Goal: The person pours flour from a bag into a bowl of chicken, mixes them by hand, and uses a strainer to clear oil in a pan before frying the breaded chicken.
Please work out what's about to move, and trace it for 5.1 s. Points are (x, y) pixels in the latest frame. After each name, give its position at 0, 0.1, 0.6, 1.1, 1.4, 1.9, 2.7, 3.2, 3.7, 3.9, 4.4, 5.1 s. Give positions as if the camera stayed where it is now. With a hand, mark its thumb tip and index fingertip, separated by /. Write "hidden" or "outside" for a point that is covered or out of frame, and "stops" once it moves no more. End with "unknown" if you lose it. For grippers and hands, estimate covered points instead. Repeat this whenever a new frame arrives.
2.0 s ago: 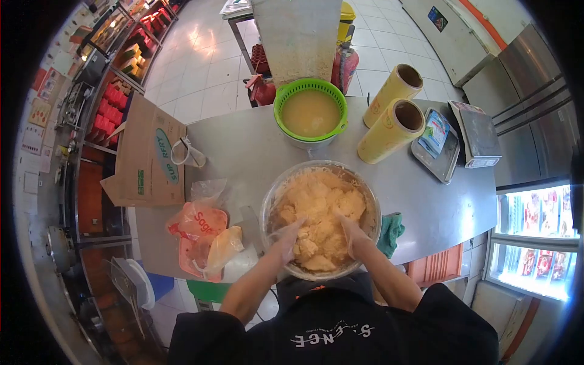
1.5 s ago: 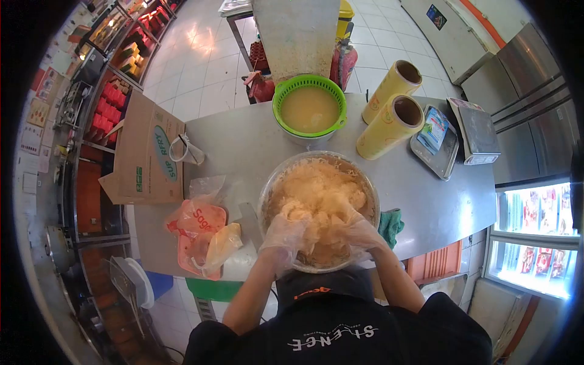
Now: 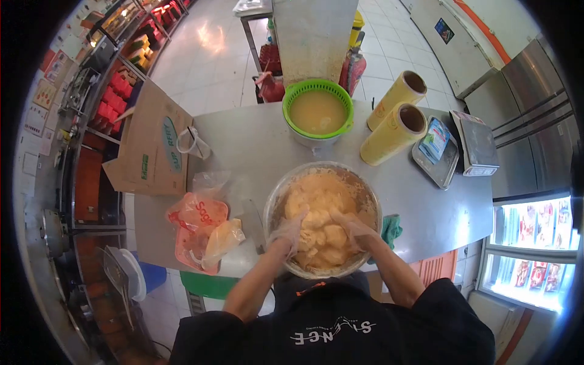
heap of floured chicken pieces: (319, 228) (322, 228) (324, 219) (322, 219) (322, 222) (319, 218) (324, 209) (321, 209) (321, 211) (321, 215) stops
left hand: (303, 208)/(299, 216) (307, 208)/(316, 218) (305, 204)/(301, 201) (305, 206)/(297, 203) (313, 204)/(296, 206) (304, 203)/(308, 207) (320, 226)/(324, 227) (301, 199)/(289, 211) (311, 206)/(312, 208) (312, 215)/(305, 209) (311, 180)/(296, 188) (312, 224)/(302, 215)
right hand: (332, 222)/(328, 217) (334, 220)/(328, 219) (332, 203)/(337, 185) (318, 201)/(320, 188) (334, 205)/(344, 201) (335, 198)/(332, 200) (326, 226)/(325, 218) (331, 191)/(340, 182) (330, 206)/(326, 208) (332, 207)/(329, 198) (324, 170)/(330, 171) (346, 216)/(351, 202)

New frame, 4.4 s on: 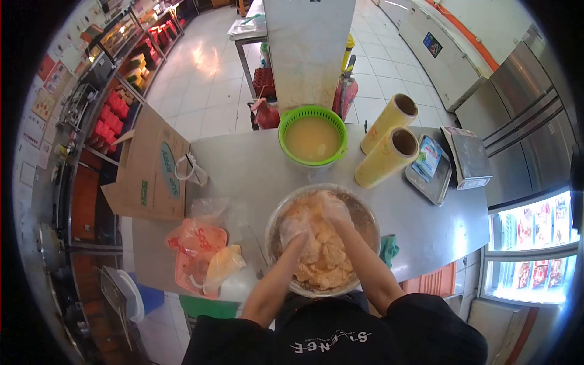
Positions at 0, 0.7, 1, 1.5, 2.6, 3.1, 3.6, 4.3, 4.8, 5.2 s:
heap of floured chicken pieces: (321, 245) (322, 242) (322, 241) (320, 243) (318, 232) (321, 238) (320, 246) (324, 236) (321, 229) (321, 232)
left hand: (308, 206)/(293, 214) (311, 250)/(301, 241) (317, 233)/(296, 238) (317, 231)/(316, 234) (307, 210)/(304, 216) (309, 228)/(292, 234) (304, 237)/(311, 246) (317, 244)/(310, 226) (303, 217)/(289, 224) (313, 227)/(306, 224)
right hand: (320, 195)/(326, 196) (343, 240)/(347, 226) (332, 252)/(336, 237) (333, 231)/(328, 233) (319, 218)/(320, 215) (342, 241)/(350, 230) (333, 251)/(336, 254) (338, 249)/(338, 236) (323, 223)/(330, 209) (328, 236)/(327, 227)

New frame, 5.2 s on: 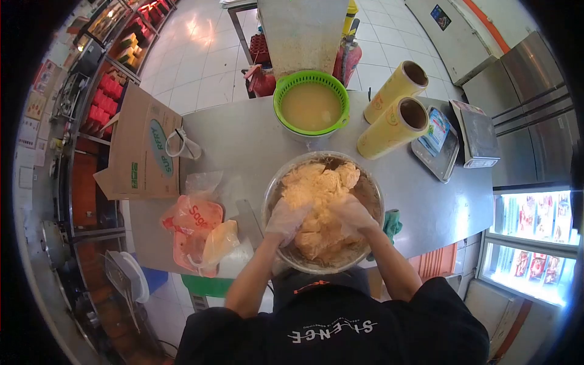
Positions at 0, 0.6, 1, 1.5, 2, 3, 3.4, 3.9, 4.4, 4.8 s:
heap of floured chicken pieces: (320, 207) (319, 221) (323, 223) (323, 214) (322, 214) (322, 224) (323, 208) (325, 204) (324, 210) (322, 214)
left hand: (311, 202)/(304, 198) (304, 205)/(298, 212) (315, 212)/(317, 217) (304, 195)/(282, 198) (304, 173)/(298, 182) (306, 210)/(320, 216) (306, 209)/(301, 207) (303, 166)/(291, 177) (308, 194)/(296, 203) (309, 209)/(313, 217)
right hand: (327, 211)/(326, 201) (335, 222)/(341, 209) (343, 208)/(332, 213) (344, 192)/(348, 187) (320, 200)/(319, 189) (336, 211)/(332, 218) (341, 216)/(343, 199) (327, 188)/(325, 181) (335, 211)/(343, 188) (333, 222)/(339, 211)

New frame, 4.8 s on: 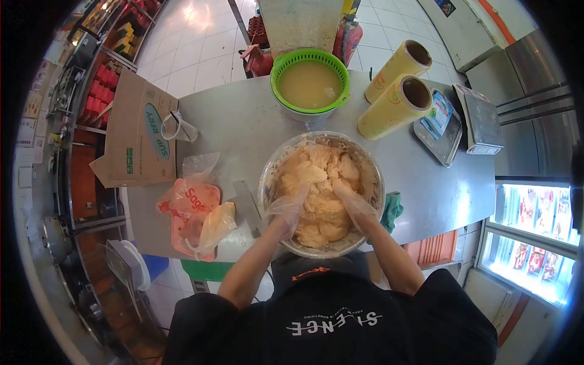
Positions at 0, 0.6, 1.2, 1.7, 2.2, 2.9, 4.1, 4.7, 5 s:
left hand: (308, 190)/(312, 198) (306, 191)/(286, 194) (305, 166)/(292, 169) (301, 175)/(277, 181) (307, 189)/(313, 194) (315, 206)/(309, 211) (302, 149)/(296, 158) (309, 215)/(307, 194) (306, 206)/(297, 185)
right hand: (332, 203)/(339, 192) (339, 194)/(343, 189) (316, 172)/(323, 166) (334, 179)/(352, 162) (332, 191)/(325, 194) (309, 215)/(310, 213) (342, 169)/(345, 162) (332, 214)/(333, 190) (352, 202)/(349, 189)

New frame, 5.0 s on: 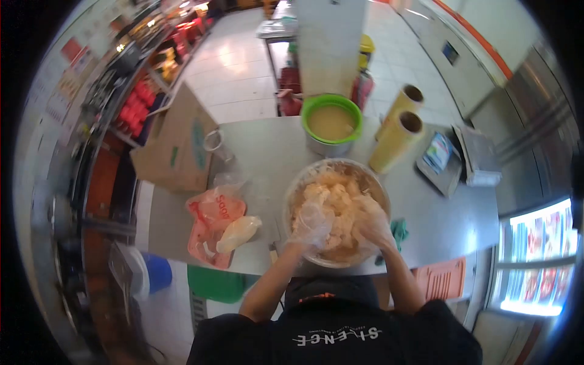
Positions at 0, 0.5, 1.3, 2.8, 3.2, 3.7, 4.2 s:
large steel mixing bowl: (336, 213) (340, 215) (180, 324) (89, 329) (88, 327) (88, 322) (79, 291)
heap of floured chicken pieces: (334, 212) (341, 207) (194, 312) (94, 328) (95, 326) (96, 322) (84, 291)
left hand: (324, 209)/(318, 193) (288, 222)/(290, 224) (162, 341)/(168, 337) (86, 334)/(90, 335) (81, 323)/(85, 323) (79, 313)/(83, 313) (74, 297)/(77, 299)
right hand: (363, 213)/(360, 203) (364, 199)/(374, 195) (178, 292)/(185, 286) (82, 316)/(87, 316) (87, 328)/(92, 333) (88, 325)/(93, 330) (75, 279)/(79, 280)

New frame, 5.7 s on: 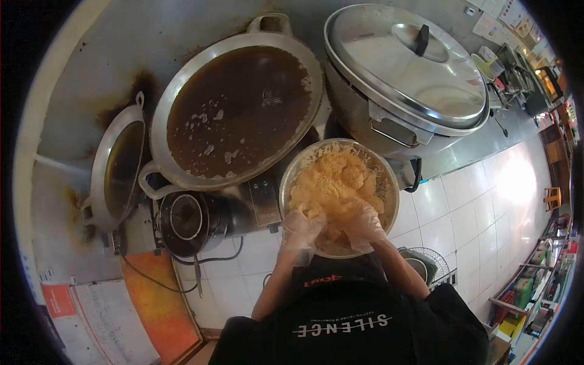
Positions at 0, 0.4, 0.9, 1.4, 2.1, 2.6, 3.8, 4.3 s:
heap of floured chicken pieces: (335, 191) (335, 189) (331, 196) (329, 204) stops
small round mesh strainer with handle: (185, 217) (185, 217) (185, 217) (185, 217) (185, 217) (184, 218) (190, 51) (298, 118)
left hand: (321, 214)/(309, 206) (341, 212)/(333, 200) (323, 216)/(312, 207) (270, 241)/(266, 235) (259, 269)/(260, 271) (296, 315)/(295, 316) (292, 312)/(291, 315) (293, 302)/(293, 304)
right hand: (340, 225)/(344, 207) (349, 218)/(348, 206) (345, 213)/(341, 205) (357, 200)/(360, 196) (338, 195)/(337, 189) (190, 269)/(194, 274) (234, 109)/(234, 109) (306, 90)/(304, 90)

